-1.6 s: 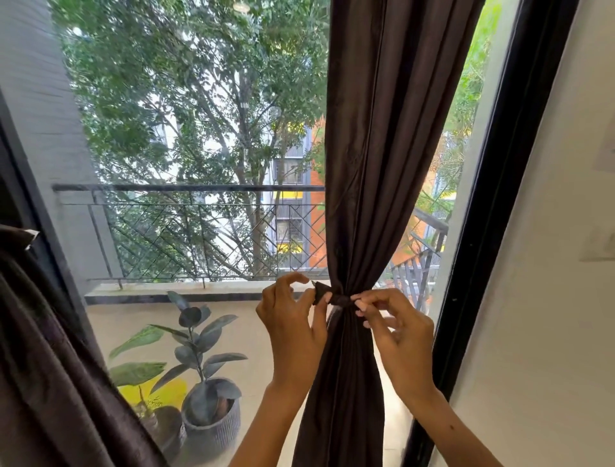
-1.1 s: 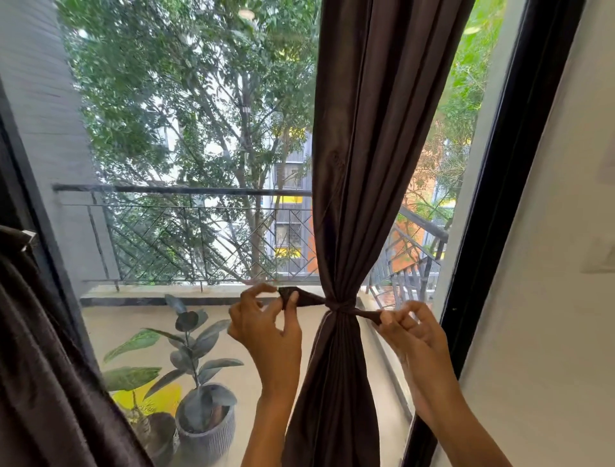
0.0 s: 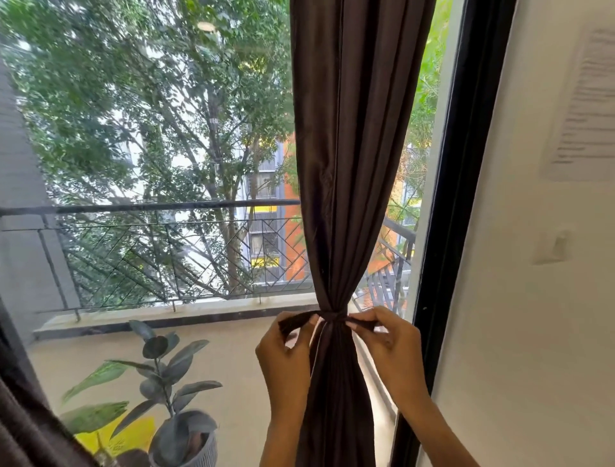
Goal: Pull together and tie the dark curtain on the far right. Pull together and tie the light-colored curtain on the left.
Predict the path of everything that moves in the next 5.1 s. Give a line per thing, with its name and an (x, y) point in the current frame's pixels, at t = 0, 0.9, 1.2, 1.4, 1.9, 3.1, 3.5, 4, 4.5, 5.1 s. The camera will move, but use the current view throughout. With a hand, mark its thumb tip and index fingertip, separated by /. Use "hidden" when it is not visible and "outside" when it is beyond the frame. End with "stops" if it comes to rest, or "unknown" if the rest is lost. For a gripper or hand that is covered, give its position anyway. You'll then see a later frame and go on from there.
dark brown curtain: (348, 202) (359, 251) hidden hidden hidden hidden hidden hidden hidden hidden
dark brown tieback strap: (332, 317) (364, 307) hidden hidden hidden hidden hidden hidden hidden hidden
left hand: (314, 315)/(314, 311) (510, 349)/(511, 340) outside outside outside outside outside outside outside outside
right hand: (348, 325)/(348, 320) (564, 347)/(555, 335) outside outside outside outside outside outside outside outside

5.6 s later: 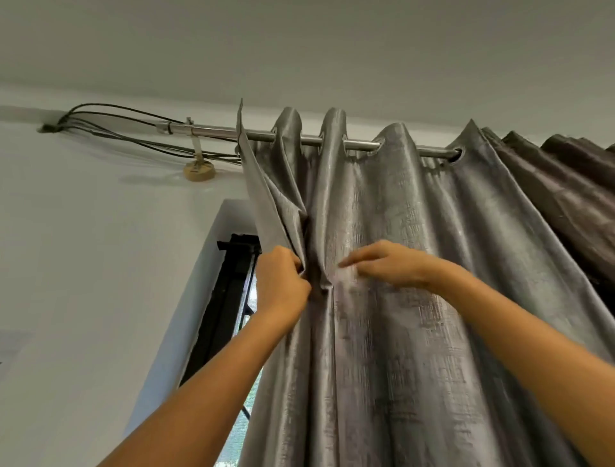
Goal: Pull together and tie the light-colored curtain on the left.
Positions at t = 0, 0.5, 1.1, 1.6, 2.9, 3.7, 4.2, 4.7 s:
light grey curtain: (394, 303) (327, 288) (319, 289) (382, 283) outside outside outside outside
left hand: (308, 285)/(293, 287) (265, 297)/(272, 287) (265, 297)/(257, 227) (393, 274)/(398, 227) unknown
right hand: (357, 268)/(340, 260) (331, 239)/(322, 246) (364, 176)/(392, 196) (385, 224)/(382, 226) unknown

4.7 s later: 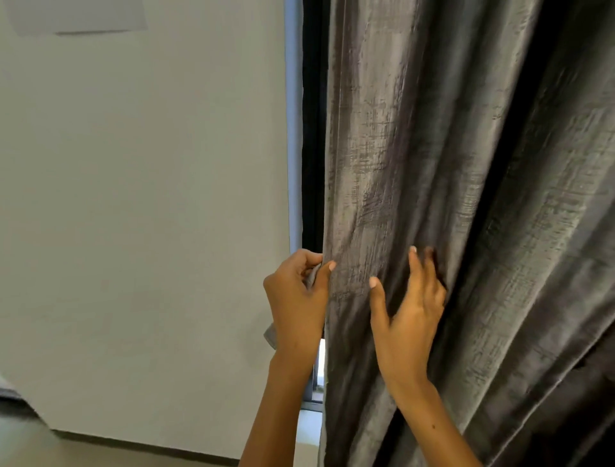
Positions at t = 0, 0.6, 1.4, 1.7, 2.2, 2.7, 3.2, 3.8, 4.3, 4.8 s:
light grey curtain: (447, 221) (438, 208) (458, 198) (457, 197) (456, 200) (449, 198) (441, 199) (447, 210) (441, 212) (453, 201)
light grey tieback strap: (309, 279) (296, 280) (307, 286) (311, 288) (303, 288) (304, 287) (293, 284) (278, 339) (270, 330) (284, 336)
left hand: (331, 259)/(331, 264) (315, 261)/(316, 268) (345, 270)/(340, 249) (329, 265)/(328, 253) (320, 265)/(321, 250) (326, 266)/(323, 252) (319, 263)/(318, 257) (336, 268)/(329, 249) (327, 262)/(323, 253) (347, 273)/(344, 257)
right hand: (373, 274)/(411, 247) (333, 255)/(407, 208) (339, 287)/(333, 275) (352, 279)/(392, 244) (349, 268)/(348, 250) (326, 293)/(321, 267) (339, 266)/(360, 244) (329, 293)/(324, 275) (374, 258)/(416, 233) (347, 288)/(338, 271)

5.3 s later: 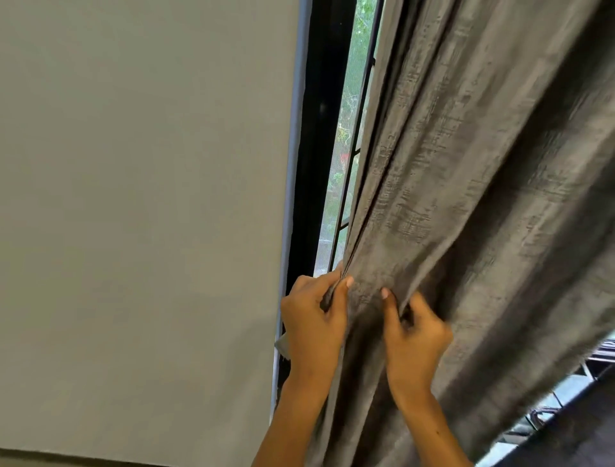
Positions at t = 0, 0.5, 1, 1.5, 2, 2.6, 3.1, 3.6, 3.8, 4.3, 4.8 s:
light grey curtain: (461, 221) (469, 209) (462, 200) (461, 187) (465, 185) (473, 192) (469, 204) (474, 195) (477, 194) (474, 192) (487, 199)
light grey tieback strap: (283, 344) (290, 337) (284, 321) (281, 305) (280, 308) (348, 247) (345, 248) (347, 250) (349, 250) (346, 253) (349, 258)
left hand: (347, 277)/(343, 263) (363, 276)/(356, 261) (346, 264)/(344, 255) (339, 253)/(336, 245) (340, 254)/(336, 247) (358, 268)/(354, 248) (351, 263)/(351, 249) (356, 271)/(353, 250) (358, 271)/(355, 253) (357, 276)/(356, 257) (369, 292)/(363, 263)
right hand: (387, 286)/(387, 299) (344, 301)/(340, 276) (366, 278)/(401, 247) (367, 263)/(412, 239) (363, 262)/(376, 252) (350, 292)/(347, 275) (383, 278)/(433, 253) (411, 271)/(436, 258) (405, 268)/(463, 256) (400, 274)/(405, 269) (371, 270)/(369, 257)

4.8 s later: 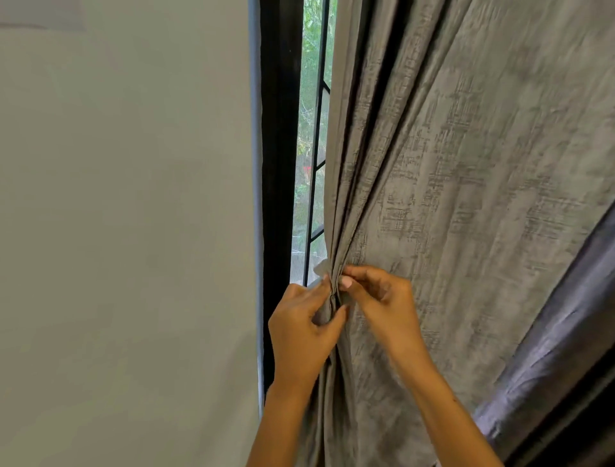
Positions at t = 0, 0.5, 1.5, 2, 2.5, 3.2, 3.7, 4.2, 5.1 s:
light grey curtain: (437, 202) (433, 212) (443, 191) (458, 209) (438, 203) (427, 184) (427, 190) (399, 185) (407, 185)
light grey tieback strap: (322, 269) (320, 273) (333, 283) (348, 280) (357, 283) (364, 275) (359, 269) (358, 267) (364, 269)
left hand: (345, 300)/(336, 272) (333, 290)/(327, 276) (349, 308)/(349, 287) (370, 299)/(360, 284) (373, 302)/(363, 284) (388, 296)/(380, 277) (376, 286)/(371, 278) (376, 289)/(374, 266) (375, 283)/(379, 287)
right hand: (344, 277)/(341, 265) (366, 284)/(425, 255) (355, 333)/(352, 311) (404, 308)/(427, 280) (392, 294)/(437, 259) (376, 312)/(371, 290) (403, 289)/(429, 262) (382, 300)/(374, 278) (402, 298)/(412, 274)

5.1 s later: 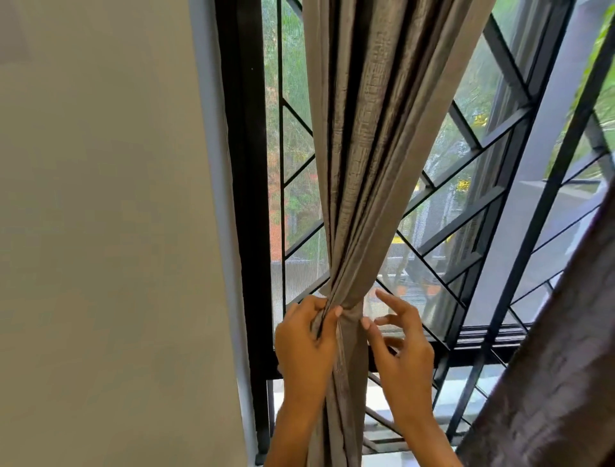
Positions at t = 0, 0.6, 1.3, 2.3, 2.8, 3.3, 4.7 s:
light grey curtain: (365, 202) (369, 202) (367, 208) (364, 224) (374, 205) (362, 198) (368, 218)
light grey tieback strap: (324, 292) (356, 317) (333, 328) (363, 333) (368, 308) (351, 290) (346, 306)
left hand: (337, 306)/(337, 311) (347, 311)/(342, 312) (332, 325)/(325, 302) (336, 319)/(330, 314) (358, 321)/(348, 321) (343, 301)/(333, 292) (313, 292)/(296, 306)
right hand: (365, 322)/(374, 296) (351, 327)/(369, 305) (360, 322)/(343, 302) (363, 318)/(362, 311) (367, 301)/(391, 302) (357, 321)/(351, 288) (387, 312)/(386, 306)

